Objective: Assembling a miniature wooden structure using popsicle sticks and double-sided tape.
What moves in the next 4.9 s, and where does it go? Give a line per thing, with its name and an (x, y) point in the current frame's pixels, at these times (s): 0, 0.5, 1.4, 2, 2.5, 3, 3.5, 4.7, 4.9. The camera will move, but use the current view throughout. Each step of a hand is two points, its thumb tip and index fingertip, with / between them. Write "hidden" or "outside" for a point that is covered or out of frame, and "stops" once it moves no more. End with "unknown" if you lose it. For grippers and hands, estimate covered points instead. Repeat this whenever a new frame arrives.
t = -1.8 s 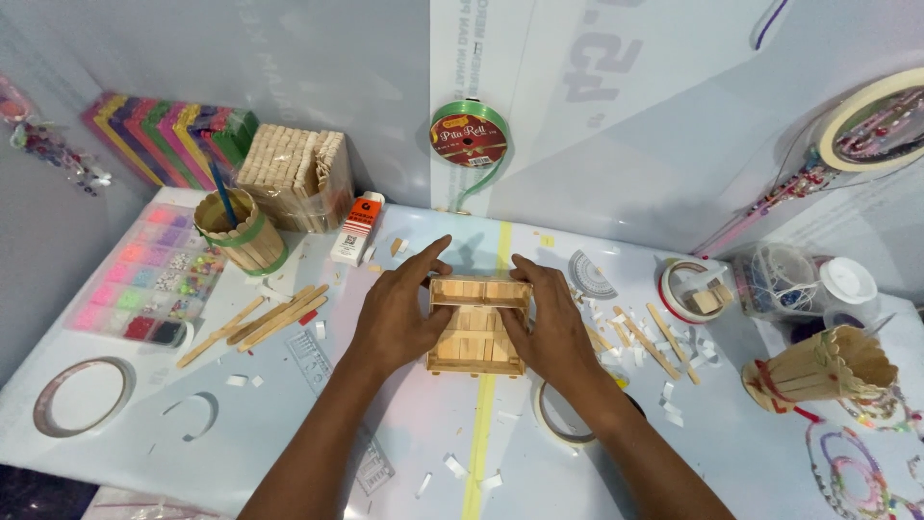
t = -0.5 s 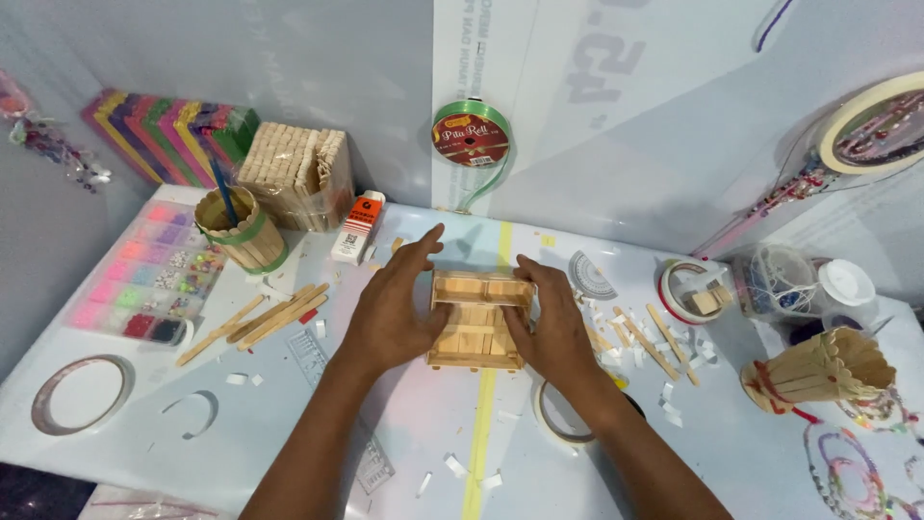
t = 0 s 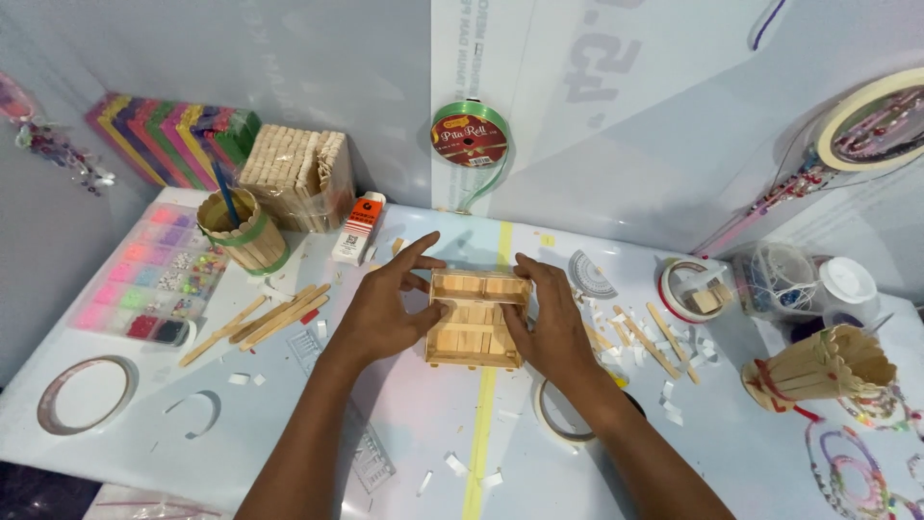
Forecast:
popsicle-stick box structure: (476, 319) (462, 344) (457, 350) stops
left hand: (435, 313)/(434, 235) (453, 325)/(471, 268) (444, 331)/(464, 273) (451, 344)/(469, 285) (449, 339)/(466, 272) (437, 303)/(448, 249) (417, 271)/(425, 238) (510, 327)/(518, 324) (507, 324)/(518, 329)
right hand: (510, 303)/(520, 258) (490, 326)/(497, 268) (530, 336)/(527, 334) (529, 334)/(530, 334) (530, 345)/(526, 343) (537, 332)/(532, 331) (530, 342)/(527, 341) (512, 338)/(520, 326) (519, 334)/(518, 319)

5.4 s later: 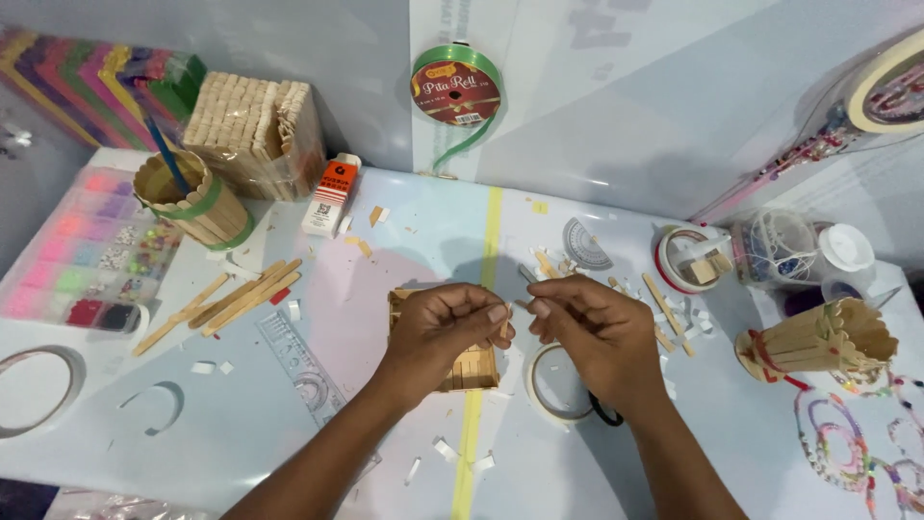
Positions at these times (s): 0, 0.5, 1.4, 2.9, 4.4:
small taped wooden stick piece: (508, 312) (493, 298) (506, 310) (503, 324) (520, 319)
yellow utility knife: hidden hidden (560, 313) (543, 320) (587, 314)
left hand: (498, 311)/(509, 315) (488, 299)/(498, 301) (493, 305)/(510, 305) (495, 314)/(515, 308) (520, 318)/(526, 311)
right hand: (541, 308)/(528, 295) (576, 318)/(573, 313) (553, 315)/(551, 294) (541, 326)/(536, 303) (556, 313)/(547, 323)

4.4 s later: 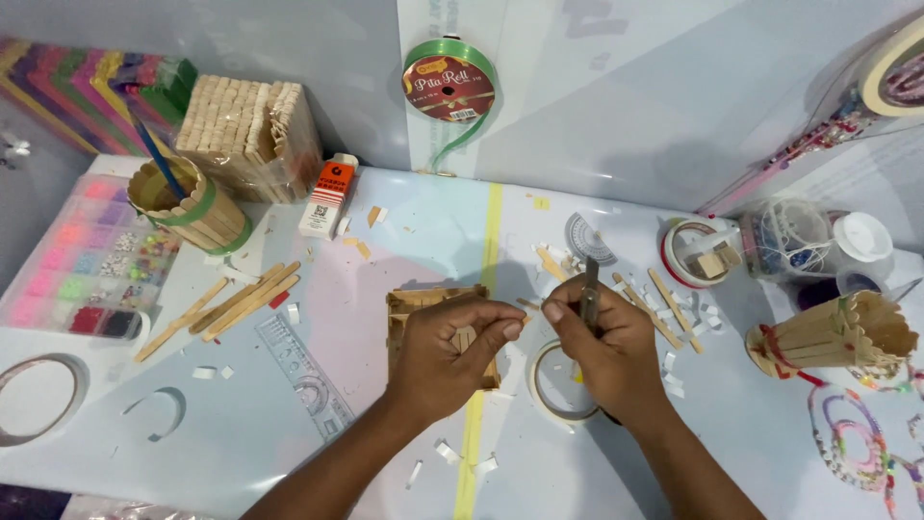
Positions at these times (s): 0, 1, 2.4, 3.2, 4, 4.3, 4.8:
small taped wooden stick piece: (518, 321) (497, 311) hidden (506, 362) (506, 362) (506, 362) (521, 349)
yellow utility knife: (588, 313) (546, 286) (589, 346) (587, 389) (558, 316) (542, 297) (574, 284)
left hand: (517, 320)/(524, 312) (488, 306)/(497, 287) (471, 361)/(484, 379) (523, 322)/(516, 326) (541, 306)/(532, 316) (547, 295)/(546, 297) (523, 360)/(503, 366)
right hand: (556, 313)/(547, 323) (550, 298)/(532, 274) (572, 306)/(565, 310) (541, 339)/(527, 341) (554, 321)/(557, 304) (561, 321)/(546, 315) (579, 299)/(572, 320)

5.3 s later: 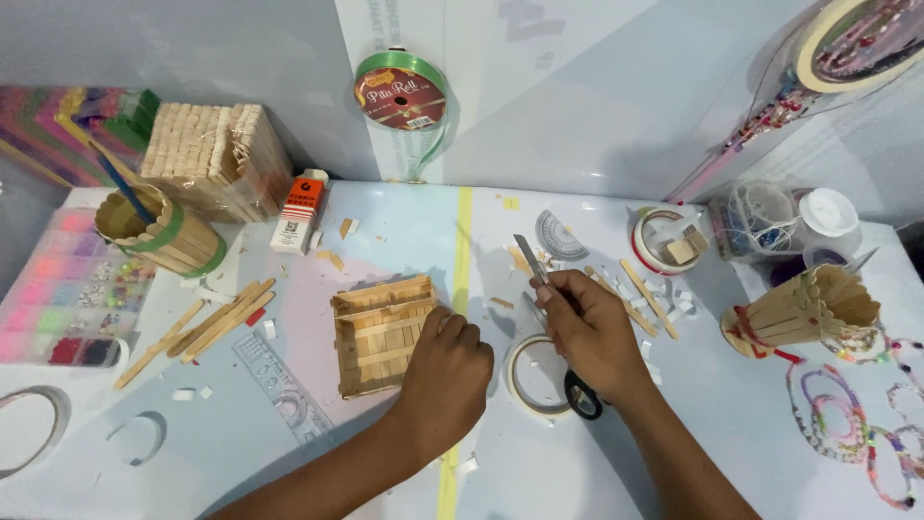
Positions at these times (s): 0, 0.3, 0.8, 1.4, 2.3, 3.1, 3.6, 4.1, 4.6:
small taped wooden stick piece: (498, 331) (506, 322) (511, 325) (499, 299) (482, 303) stops
yellow utility knife: (541, 276) (537, 280) (547, 305) (556, 315) (513, 316) stops
left hand: (456, 371)/(464, 382) (498, 324)/(508, 321) (498, 332)/(507, 300) (505, 309)/(502, 284) (482, 312)/(488, 315) (490, 318)/(495, 313) stops
right hand: (546, 291)/(533, 297) (542, 293)/(527, 300) (519, 306)/(512, 321) (516, 316)/(511, 321) (520, 332)/(504, 311) (515, 336)/(502, 298) stops

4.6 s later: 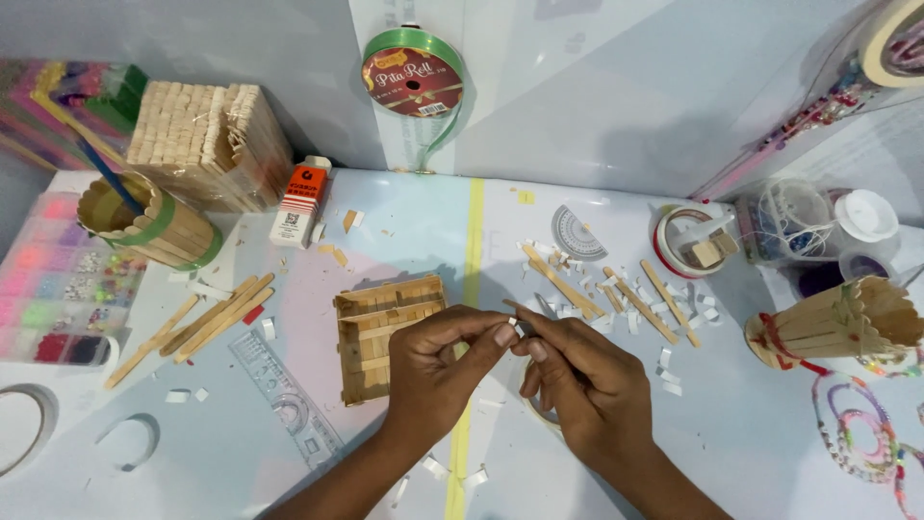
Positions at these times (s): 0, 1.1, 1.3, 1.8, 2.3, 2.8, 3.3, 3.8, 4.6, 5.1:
small taped wooden stick piece: (511, 322) (512, 322) (511, 324) (510, 323) (510, 322) (507, 321) (508, 321) (508, 312) (475, 238) (472, 240)
left hand: (511, 333)/(518, 323) (511, 332)/(518, 326) (511, 333)/(519, 326) (511, 334)/(519, 327) (507, 331)/(515, 321) (507, 331)/(517, 324) (508, 331)/(515, 321) (504, 322)/(510, 308) (471, 248)/(479, 238) (469, 251)/(475, 242)
right hand: (535, 349)/(521, 309) (534, 352)/(521, 308) (534, 354)/(521, 310) (533, 353)/(521, 309) (531, 351)/(520, 310) (529, 352)/(520, 312) (529, 353)/(519, 310) (529, 344)/(519, 301) (501, 268)/(486, 235) (506, 259)/(496, 234)

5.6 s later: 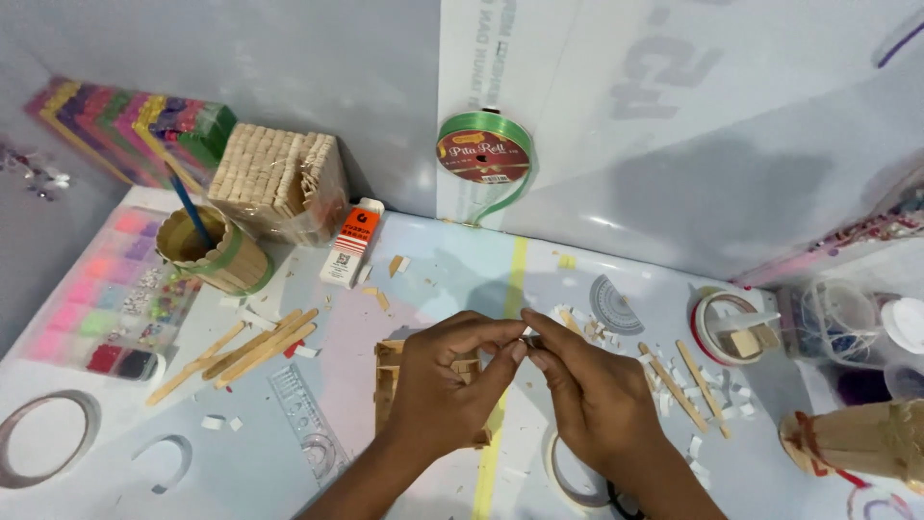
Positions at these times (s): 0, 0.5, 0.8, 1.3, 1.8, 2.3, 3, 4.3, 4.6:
right hand: (544, 362)/(534, 316) (561, 343)/(551, 307) (546, 351)/(529, 328) (539, 353)/(524, 322) (537, 351)/(525, 322) (538, 353)/(525, 324) stops

